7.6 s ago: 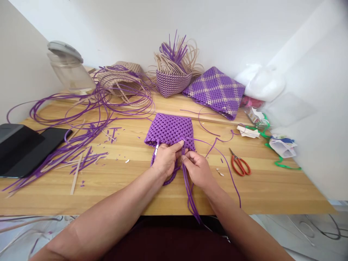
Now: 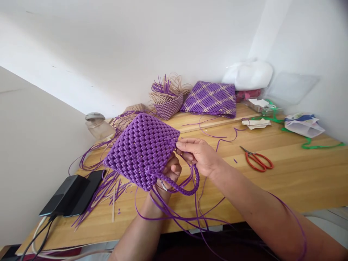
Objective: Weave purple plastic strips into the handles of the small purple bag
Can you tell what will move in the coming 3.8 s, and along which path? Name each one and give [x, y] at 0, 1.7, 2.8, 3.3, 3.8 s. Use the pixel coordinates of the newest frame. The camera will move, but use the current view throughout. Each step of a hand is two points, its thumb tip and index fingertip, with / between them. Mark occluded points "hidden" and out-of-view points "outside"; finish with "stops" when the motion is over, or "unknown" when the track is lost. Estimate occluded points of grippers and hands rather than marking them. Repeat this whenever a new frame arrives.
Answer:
small purple woven bag: [142, 150] [148, 154] stops
right hand: [176, 145]/[179, 150] [179, 153]/[176, 151] stops

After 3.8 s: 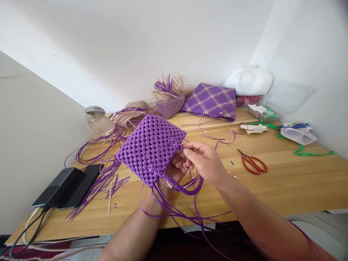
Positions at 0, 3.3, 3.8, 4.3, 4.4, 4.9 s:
small purple woven bag: [151, 149] [158, 146] [165, 145] [178, 136] [187, 133] [191, 142]
right hand: [182, 151]/[182, 153] [176, 168]/[175, 173] [168, 171]/[173, 173] [186, 154]/[188, 155] [188, 149]/[190, 150] [193, 157]/[189, 155]

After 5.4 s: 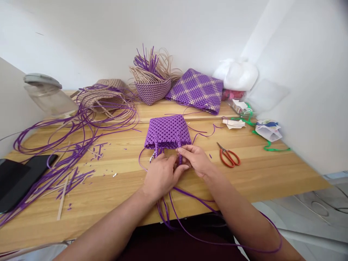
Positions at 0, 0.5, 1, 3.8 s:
small purple woven bag: [168, 132] [169, 130] [171, 131] [152, 138]
left hand: [186, 166]/[179, 164] [182, 162]/[183, 168] [185, 163]/[183, 172] [162, 140]/[163, 143]
right hand: [177, 150]/[178, 152] [180, 136]/[177, 142] [180, 141]/[180, 145] [164, 146]/[165, 144]

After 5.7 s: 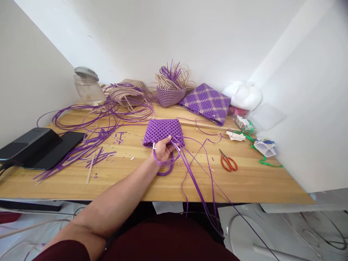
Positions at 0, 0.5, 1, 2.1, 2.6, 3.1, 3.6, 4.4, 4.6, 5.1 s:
small purple woven bag: [164, 133] [162, 132] [163, 133] [165, 134] [171, 135] stops
long purple plastic strips: hidden hidden [229, 188] [224, 173] [213, 148] [206, 150] [205, 138] [206, 140] [203, 134] [203, 135]
left hand: [171, 137]/[172, 137] [170, 136]/[171, 137] [173, 141]/[173, 139] [180, 144]/[177, 142] [184, 148]/[184, 146] unknown

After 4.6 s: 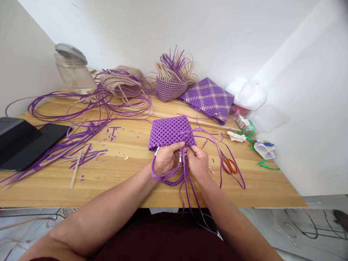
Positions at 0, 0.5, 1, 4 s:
long purple plastic strips: [207, 134] [207, 136] [190, 175] [193, 182]
left hand: [184, 143]/[184, 145] [178, 139]/[181, 140] [181, 142]/[181, 143] [177, 138]/[175, 137]
right hand: [185, 148]/[183, 151] [182, 150]/[183, 149] [182, 151]/[181, 152] [251, 222]/[248, 224]

